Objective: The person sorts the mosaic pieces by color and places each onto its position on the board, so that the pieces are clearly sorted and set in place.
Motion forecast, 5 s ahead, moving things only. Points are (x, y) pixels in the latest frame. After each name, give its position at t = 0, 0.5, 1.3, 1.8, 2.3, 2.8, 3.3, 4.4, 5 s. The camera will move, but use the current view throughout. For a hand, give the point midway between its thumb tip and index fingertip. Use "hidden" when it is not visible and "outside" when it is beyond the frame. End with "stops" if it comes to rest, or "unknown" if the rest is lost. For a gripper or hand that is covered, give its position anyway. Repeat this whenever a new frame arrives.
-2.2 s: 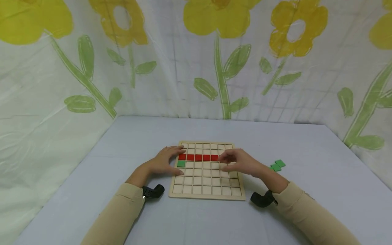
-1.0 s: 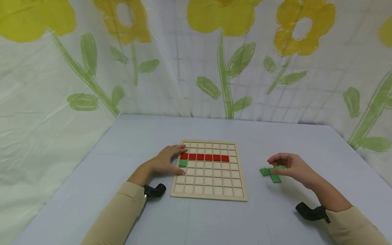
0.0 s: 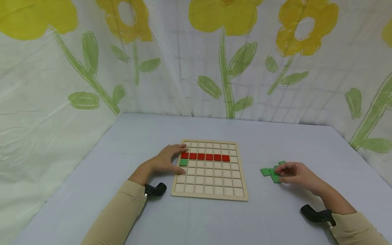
green square mosaic tile: (276, 179) (276, 179) (276, 180) (276, 180) (276, 181) (275, 180) (265, 176) (236, 165) (219, 158)
right hand: (275, 176) (276, 178) (275, 180) (275, 181) (275, 183) (275, 181) (265, 178) (236, 166) (219, 160)

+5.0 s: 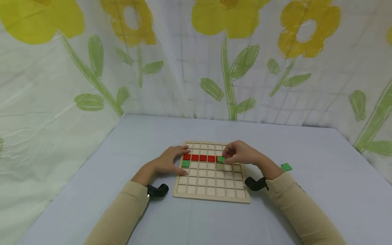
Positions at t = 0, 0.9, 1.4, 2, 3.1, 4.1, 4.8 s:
green square mosaic tile: (221, 159) (203, 157) (196, 158) (194, 163) stops
right hand: (221, 161) (203, 158) (195, 159) (193, 163) (193, 165) (203, 166) (224, 164)

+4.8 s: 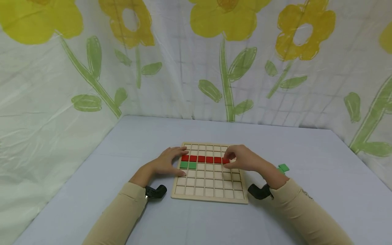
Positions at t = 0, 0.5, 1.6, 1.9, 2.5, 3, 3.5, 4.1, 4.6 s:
green square mosaic tile: (284, 167) (284, 167) (284, 167) (284, 167) (284, 167) (284, 169) (286, 170) (285, 167) (274, 164)
right hand: (222, 164) (236, 162) (268, 162) (274, 164) (281, 168) (283, 171) (285, 173) (284, 169) (273, 166)

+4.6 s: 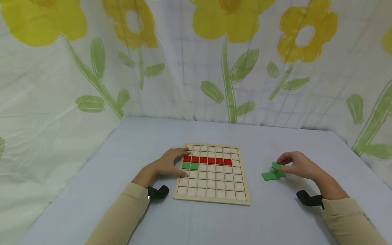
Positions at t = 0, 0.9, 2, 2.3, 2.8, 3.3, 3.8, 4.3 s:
green square mosaic tile: (276, 165) (249, 166) (225, 164) (224, 164) (219, 163) (211, 164) (204, 164) (202, 166)
right hand: (276, 167) (248, 168) (224, 165) (223, 165) (218, 165) (210, 165) (203, 165) (201, 167)

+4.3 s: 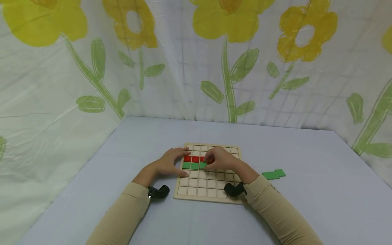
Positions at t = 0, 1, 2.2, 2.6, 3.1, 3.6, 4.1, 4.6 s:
right hand: (201, 166) (202, 167) (235, 162) (250, 162) (263, 165) (274, 169) (279, 174) (280, 175)

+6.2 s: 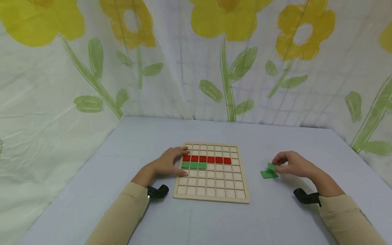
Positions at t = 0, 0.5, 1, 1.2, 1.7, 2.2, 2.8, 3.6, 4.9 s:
green square mosaic tile: (273, 167) (256, 163) (246, 162) (243, 163) (236, 163) (228, 163) (219, 161) (213, 163) (210, 166)
right hand: (271, 168) (254, 164) (245, 163) (242, 164) (235, 164) (226, 164) (218, 163) (211, 164) (208, 167)

